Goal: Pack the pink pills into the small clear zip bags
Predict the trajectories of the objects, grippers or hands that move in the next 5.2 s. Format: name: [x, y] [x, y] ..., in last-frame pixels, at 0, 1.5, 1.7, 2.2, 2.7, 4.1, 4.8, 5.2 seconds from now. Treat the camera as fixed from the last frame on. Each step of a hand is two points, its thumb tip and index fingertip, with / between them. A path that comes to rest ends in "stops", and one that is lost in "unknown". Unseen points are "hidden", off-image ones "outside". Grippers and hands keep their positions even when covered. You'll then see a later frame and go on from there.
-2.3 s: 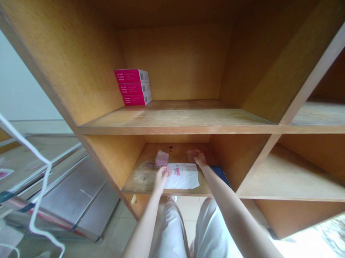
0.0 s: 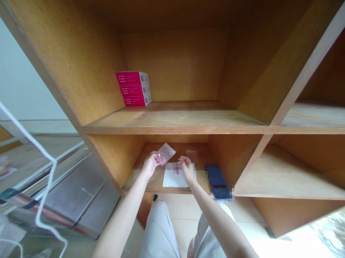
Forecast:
small clear zip bag: [165, 153] [164, 170] [164, 171] [164, 171] [164, 169] [164, 162] [163, 166] [161, 167]
left hand: [158, 155]/[158, 155] [163, 167]/[166, 169] [163, 167]/[165, 170] [164, 170]/[163, 173] [162, 168]/[161, 173] [167, 171]/[169, 167] [165, 171]/[166, 161] [165, 169]/[163, 162]
right hand: [182, 160]/[181, 157] [166, 170]/[167, 176] [166, 169]/[166, 175] [169, 172]/[166, 176] [167, 170]/[166, 171] [166, 160]/[165, 158] [166, 169]/[162, 165] [167, 170]/[165, 169]

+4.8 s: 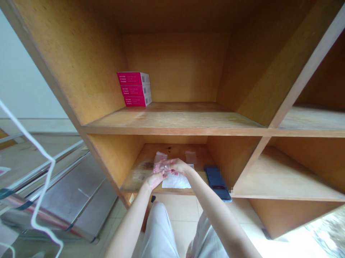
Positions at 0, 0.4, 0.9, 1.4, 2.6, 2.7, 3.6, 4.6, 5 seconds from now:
small clear zip bag: [163, 167] [160, 168] [160, 168] [160, 168] [169, 168] stops
left hand: [165, 171]/[165, 162] [164, 170]/[163, 163] [163, 171]/[161, 164] [163, 170]/[161, 164] [173, 173]/[172, 167] [173, 173]/[172, 167] [172, 173]/[172, 164] [171, 171]/[170, 167] [170, 169]/[168, 169]
right hand: [166, 170]/[162, 165] [167, 170]/[165, 170] [180, 155]/[177, 155] [185, 160]/[180, 156] [181, 161]/[174, 160] stops

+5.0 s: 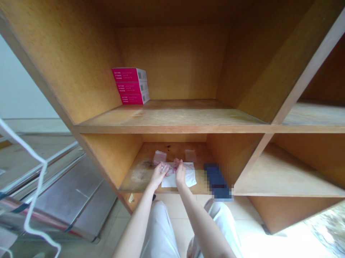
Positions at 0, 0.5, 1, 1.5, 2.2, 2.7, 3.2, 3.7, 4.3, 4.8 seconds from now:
small clear zip bag: [169, 168] [170, 169] [172, 168] [172, 167] [165, 166] [163, 165] [167, 161] [170, 161] [172, 164] [171, 169]
left hand: [169, 168]/[167, 168] [169, 168]/[168, 168] [170, 166]/[169, 166] [171, 166]/[170, 163] [165, 166]/[164, 165] [163, 166]/[162, 164] [160, 163]/[166, 163] [163, 167]/[166, 162] [164, 165]/[166, 165] [167, 168]/[168, 168]
right hand: [182, 161]/[175, 159] [182, 161]/[175, 159] [182, 161]/[175, 159] [182, 161]/[175, 159] [183, 161]/[178, 159] [170, 163]/[169, 165] [174, 161]/[173, 161] [179, 159]/[178, 159] [180, 159]/[178, 158] [176, 167]/[173, 162]

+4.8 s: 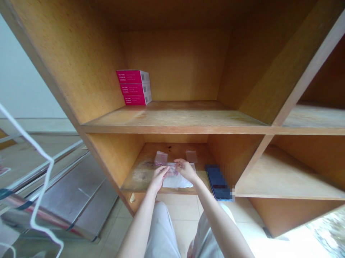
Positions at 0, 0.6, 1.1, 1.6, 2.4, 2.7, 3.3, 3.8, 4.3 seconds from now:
small clear zip bag: [172, 169] [172, 170] [172, 170] [171, 171] [170, 170] [170, 169] [170, 168] [191, 152] hidden
right hand: [177, 167]/[174, 162] [178, 167]/[178, 170] [175, 167]/[175, 169] [173, 168]/[173, 170] [172, 168]/[171, 169] [172, 166]/[171, 169] [176, 171]/[174, 171] [192, 155]/[193, 152] unknown

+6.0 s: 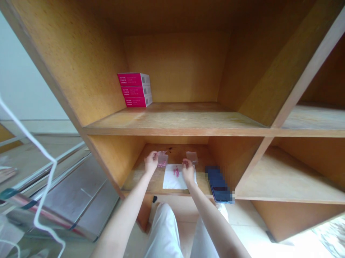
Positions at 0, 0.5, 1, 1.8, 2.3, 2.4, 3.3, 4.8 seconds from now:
small clear zip bag: [162, 159] [164, 158] [162, 167] stops
left hand: [159, 154]/[159, 154] [156, 154]/[155, 155] [155, 167]/[152, 165] [161, 170]/[165, 174] [162, 171]/[165, 175] [162, 172]/[164, 176] [163, 172]/[162, 176] [163, 169]/[165, 174]
right hand: [185, 165]/[184, 160] [182, 162]/[179, 160] [169, 169]/[168, 170] [169, 174]/[164, 175] [165, 174]/[163, 176] stops

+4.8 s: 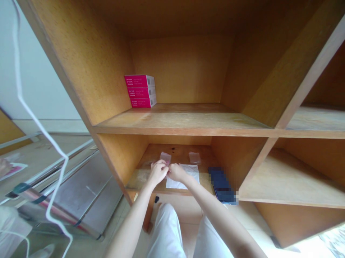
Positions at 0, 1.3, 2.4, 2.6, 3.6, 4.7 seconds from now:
small clear zip bag: [168, 168] [169, 166] [167, 171] [167, 170] [166, 169] [175, 169]
left hand: [167, 168]/[169, 173] [173, 173]/[176, 167] [169, 173]/[169, 164] [167, 172]/[167, 164] [167, 172]/[166, 164] [178, 175]/[178, 166]
right hand: [168, 172]/[167, 174] [169, 163]/[169, 164] [170, 173]/[167, 171] [172, 171]/[170, 171] [190, 162]/[183, 157] [186, 162]/[179, 160]

